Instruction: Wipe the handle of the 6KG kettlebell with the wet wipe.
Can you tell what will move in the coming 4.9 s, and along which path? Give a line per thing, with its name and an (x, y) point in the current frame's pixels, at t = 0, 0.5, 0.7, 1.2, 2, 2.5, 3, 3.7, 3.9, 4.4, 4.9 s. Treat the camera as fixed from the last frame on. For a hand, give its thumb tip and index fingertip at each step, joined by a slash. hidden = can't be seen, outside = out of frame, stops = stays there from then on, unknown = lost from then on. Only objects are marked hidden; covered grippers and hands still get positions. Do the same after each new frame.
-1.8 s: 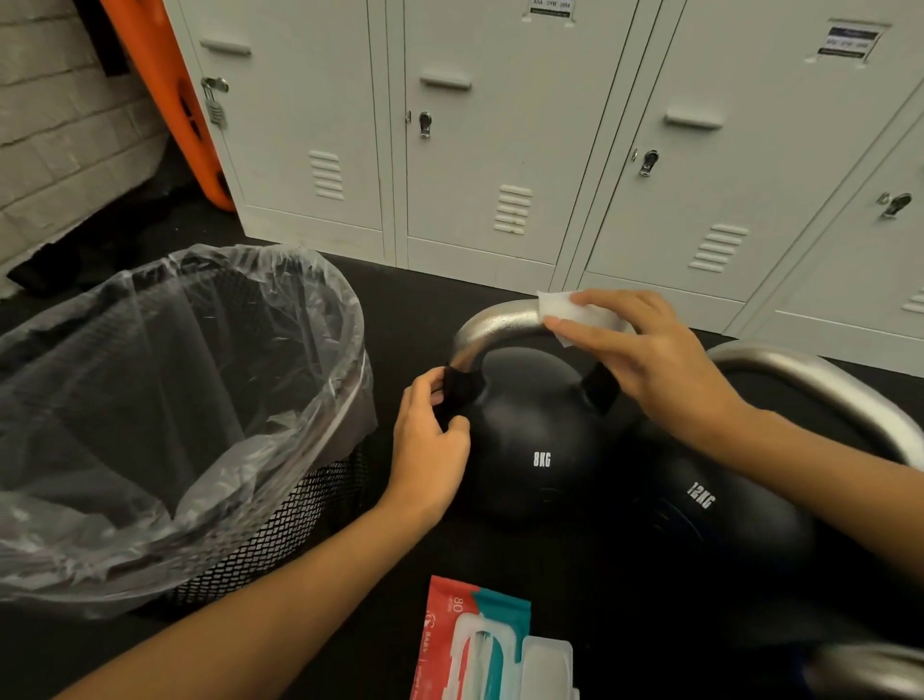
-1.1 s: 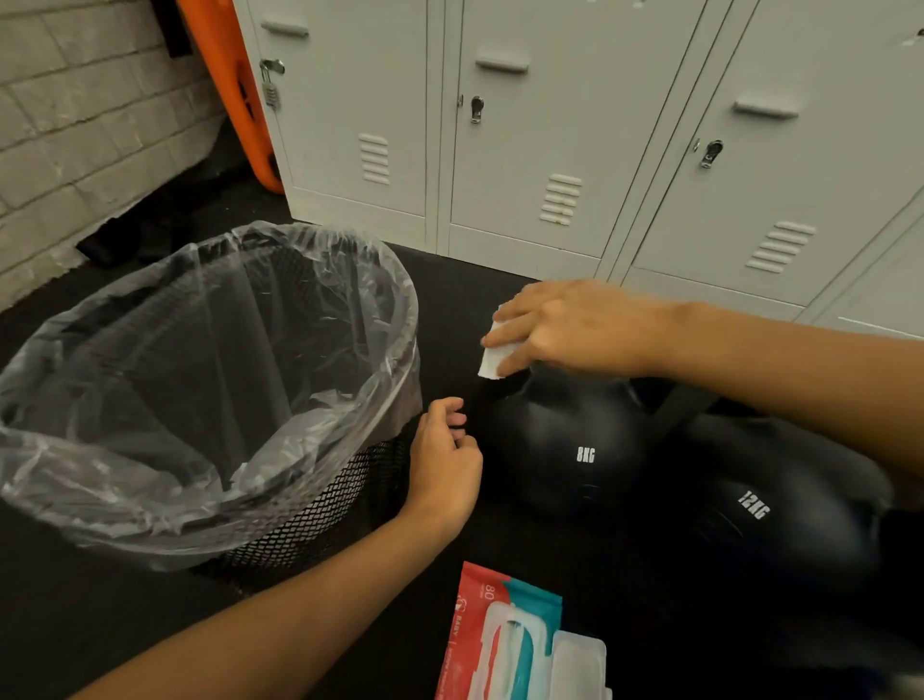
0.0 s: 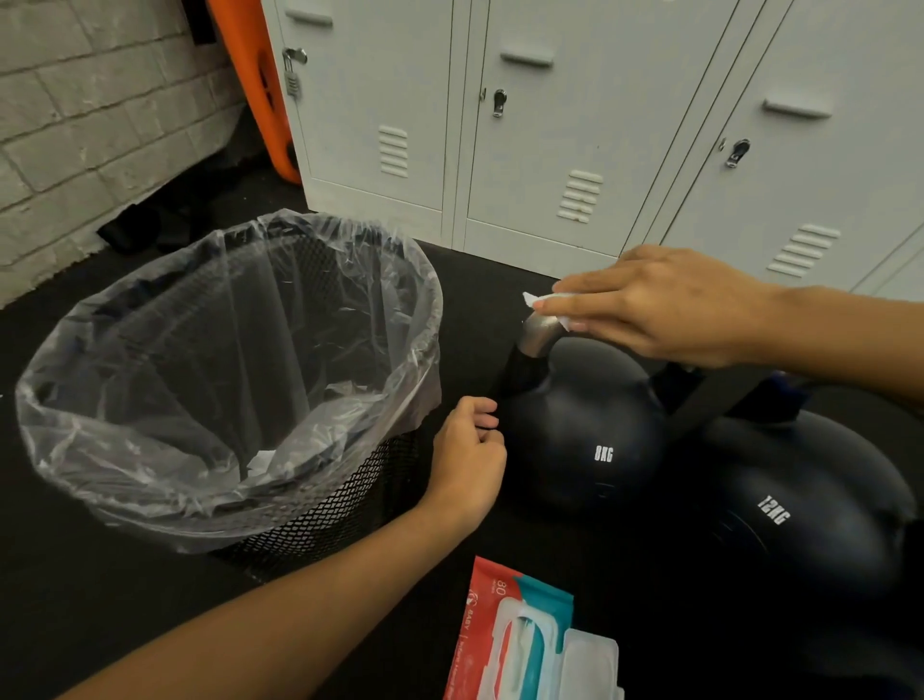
white wet wipe: (549, 307) (514, 342) (559, 307) (521, 309) (576, 344) (578, 295) (507, 357) (563, 298) (506, 362) (589, 292) (521, 324)
left hand: (489, 431)/(495, 399) (535, 419)/(504, 373) (566, 420)/(505, 354) (570, 427)/(507, 353) (559, 418)/(514, 356) (556, 420)/(514, 357) (552, 411)/(512, 363) (547, 412)/(513, 362) (546, 414)/(513, 367) (545, 413)/(512, 362) (559, 428)/(512, 363)
right hand: (569, 320)/(531, 300) (552, 329)/(513, 340) (570, 315)/(538, 295) (552, 332)/(529, 310) (516, 300)/(544, 318) (604, 316)/(565, 286) (528, 361)/(507, 360) (564, 317)/(531, 285) (510, 357)/(478, 346) (595, 308)/(566, 284) (535, 320)/(521, 318)

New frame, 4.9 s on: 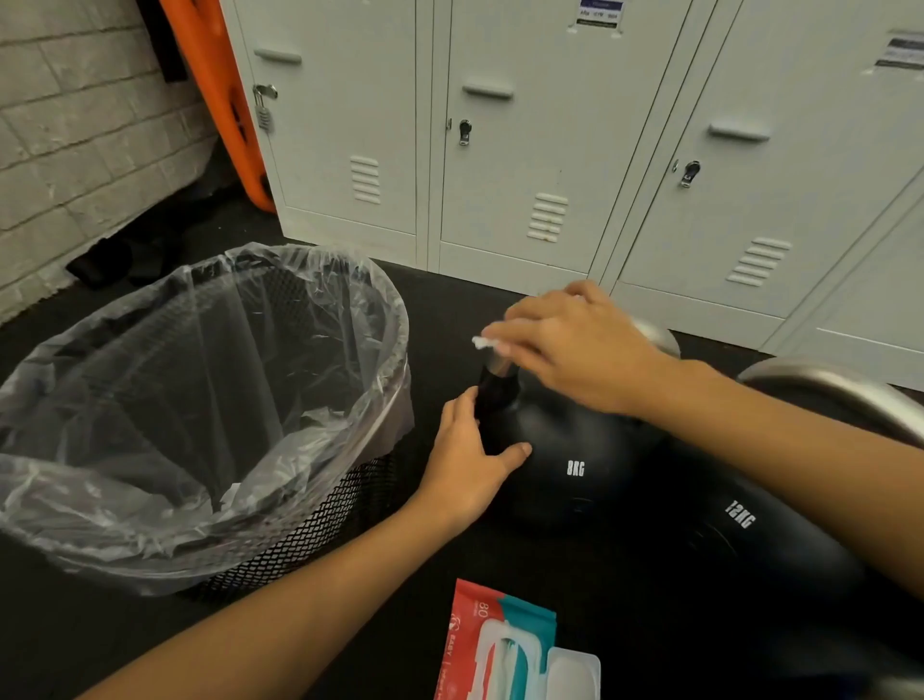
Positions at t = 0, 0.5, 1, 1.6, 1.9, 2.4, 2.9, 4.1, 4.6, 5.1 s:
white wet wipe: (488, 345) (620, 319) (506, 327) (620, 315) (507, 324) (609, 310) (630, 368) (543, 312) (530, 365) (522, 309)
left hand: (531, 445)/(484, 382) (542, 452)/(479, 376) (537, 448)/(481, 380) (535, 445)/(486, 378) (533, 439)/(487, 382) (524, 423)/(489, 381) (524, 428)/(487, 378) (543, 320)/(547, 295) (505, 270)/(545, 359) (652, 308)/(594, 321)
right hand: (500, 341)/(489, 339) (624, 346)/(603, 299) (501, 297)/(518, 337) (638, 316)/(608, 311) (527, 322)/(508, 311) (621, 304)/(594, 317) (666, 373)/(639, 369) (663, 290)/(632, 296) (677, 282)/(635, 299) (741, 265)/(687, 277)

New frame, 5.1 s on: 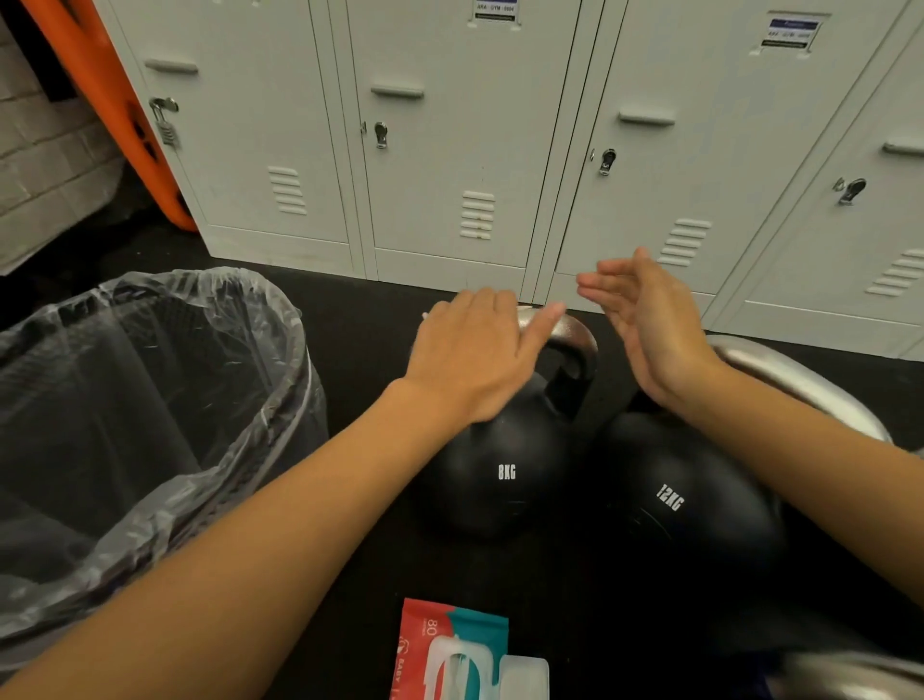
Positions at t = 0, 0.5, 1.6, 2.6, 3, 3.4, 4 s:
white wet wipe: (429, 316) (532, 301) (425, 350) (453, 329) (499, 309) (512, 308) (579, 332)
left hand: (553, 304)/(507, 320) (625, 367)/(580, 316) (416, 332)/(448, 325) (436, 312)/(458, 335) (479, 295)/(480, 323) (604, 335)/(580, 304) (455, 381)/(409, 324)
right hand: (642, 252)/(594, 268) (689, 224)/(640, 247) (553, 311)/(533, 305) (618, 234)/(579, 257) (630, 269)/(599, 293) (628, 245)/(583, 265) (575, 324)/(555, 316)

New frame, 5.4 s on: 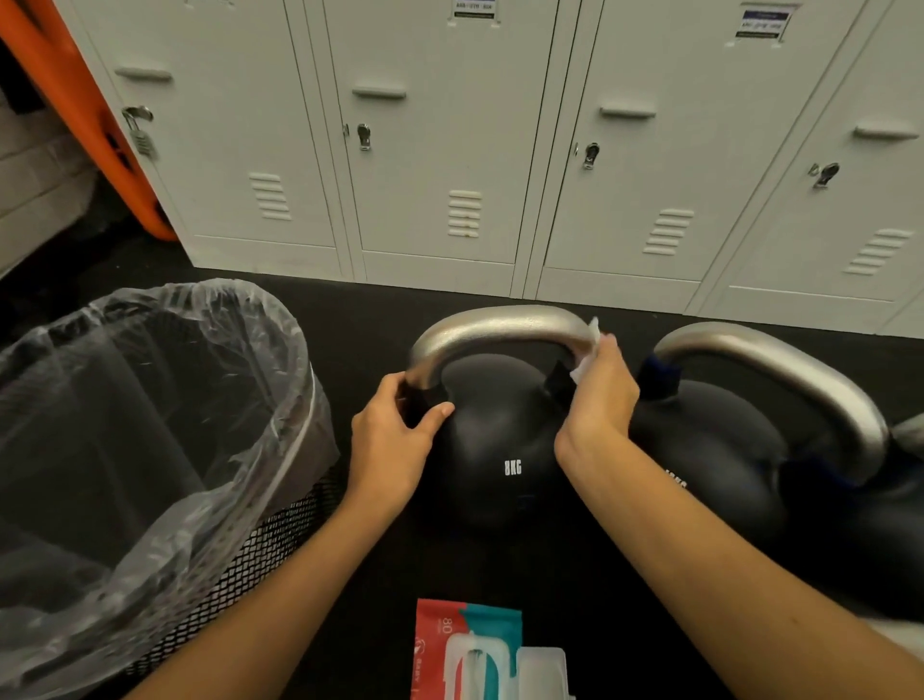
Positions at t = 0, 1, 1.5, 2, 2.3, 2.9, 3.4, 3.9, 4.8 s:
white wet wipe: (588, 352) (587, 353) (581, 352) (580, 332) (478, 313) (452, 327) (593, 371) (549, 337) (585, 373)
right hand: (594, 334)/(569, 339) (617, 331)/(578, 326) (595, 328)/(582, 320) (581, 311)/(560, 325) (490, 317)/(474, 297) (458, 342)/(439, 311) (608, 348)/(579, 339) (552, 294)/(545, 320) (588, 341)/(575, 345)

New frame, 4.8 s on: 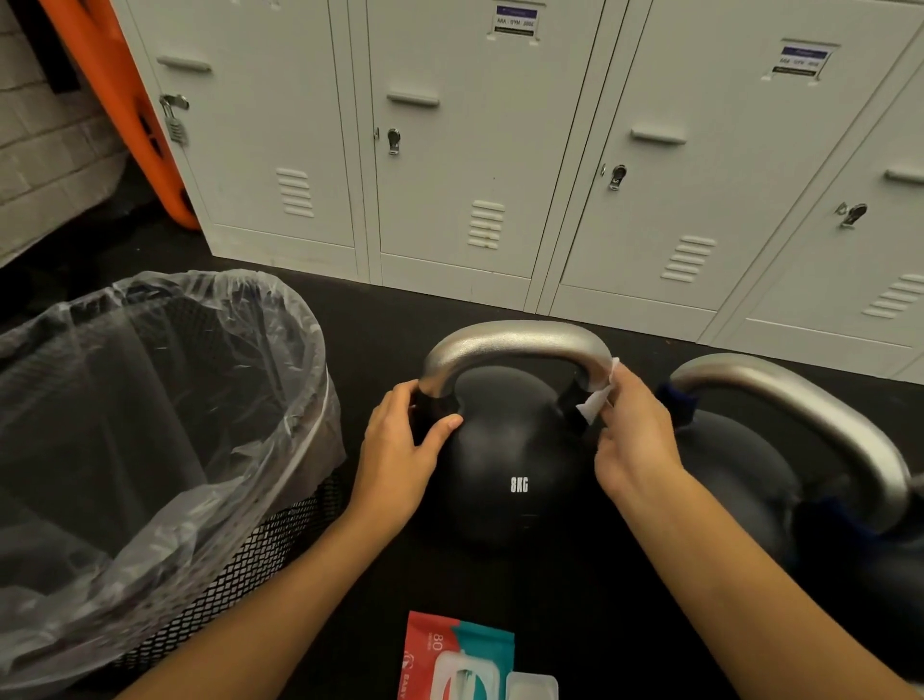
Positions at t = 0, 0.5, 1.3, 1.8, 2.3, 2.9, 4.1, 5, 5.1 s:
white wet wipe: (599, 394) (565, 383) (565, 384) (566, 325) (597, 393) (583, 401) (593, 406) (460, 346) (472, 338)
left hand: (457, 416)/(434, 388) (457, 416)/(434, 389) (457, 416)/(435, 390) (457, 417)/(438, 391) (458, 418)/(437, 390) (455, 419)/(437, 392) (456, 418)/(437, 387) (411, 294)/(443, 293) (451, 290)/(468, 283)
right hand: (606, 363)/(591, 366) (599, 356)/(579, 360) (604, 349)/(568, 363) (592, 303)/(545, 310) (619, 357)/(588, 365) (594, 372)/(614, 368) (655, 369)/(584, 372) (451, 348)/(433, 345) (462, 337)/(427, 318)

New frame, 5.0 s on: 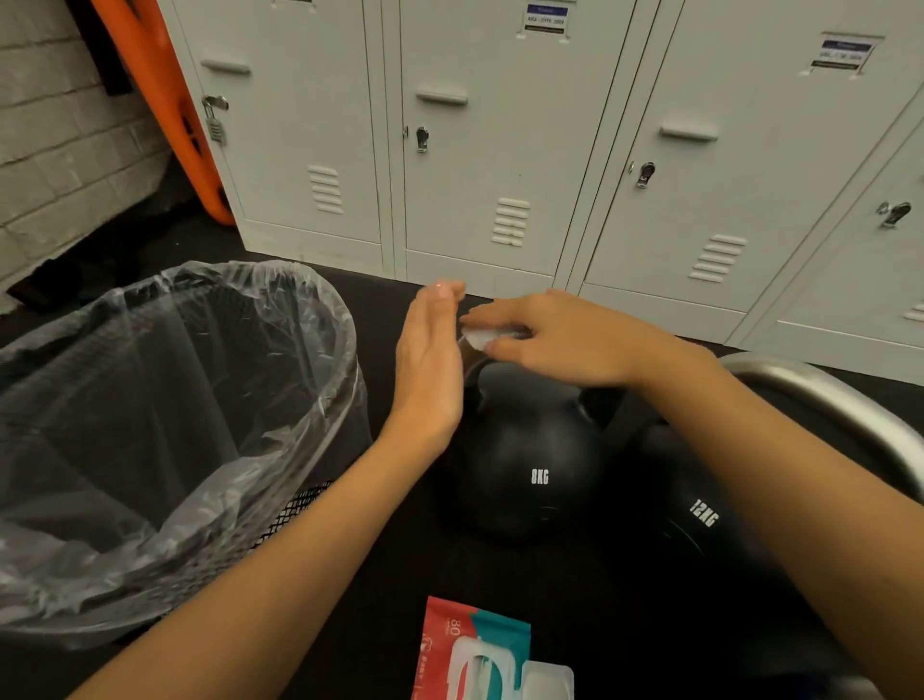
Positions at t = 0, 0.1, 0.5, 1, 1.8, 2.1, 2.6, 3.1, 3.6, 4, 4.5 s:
white wet wipe: (485, 338) (498, 330) (512, 327) (483, 334) (536, 326) (454, 359) (476, 334) (510, 318) (593, 307) (515, 324) (449, 399)
left hand: (439, 285)/(469, 285) (478, 282)/(495, 276) (499, 319)/(511, 302) (472, 335)/(480, 311) (514, 358)/(532, 308) (455, 372)/(450, 335) (471, 343)/(476, 312) (503, 314)/(517, 305) (626, 373)/(624, 341) (525, 343)/(517, 303) (448, 395)/(438, 362)
right hand: (476, 339)/(459, 336) (487, 328)/(454, 310) (595, 279)/(568, 270) (587, 291)/(567, 318) (600, 272)/(572, 322) (602, 271)/(569, 325) (685, 251)/(626, 280) (713, 246)/(659, 263) (695, 260)/(647, 281) (657, 239)/(612, 267) (602, 316)/(591, 334)

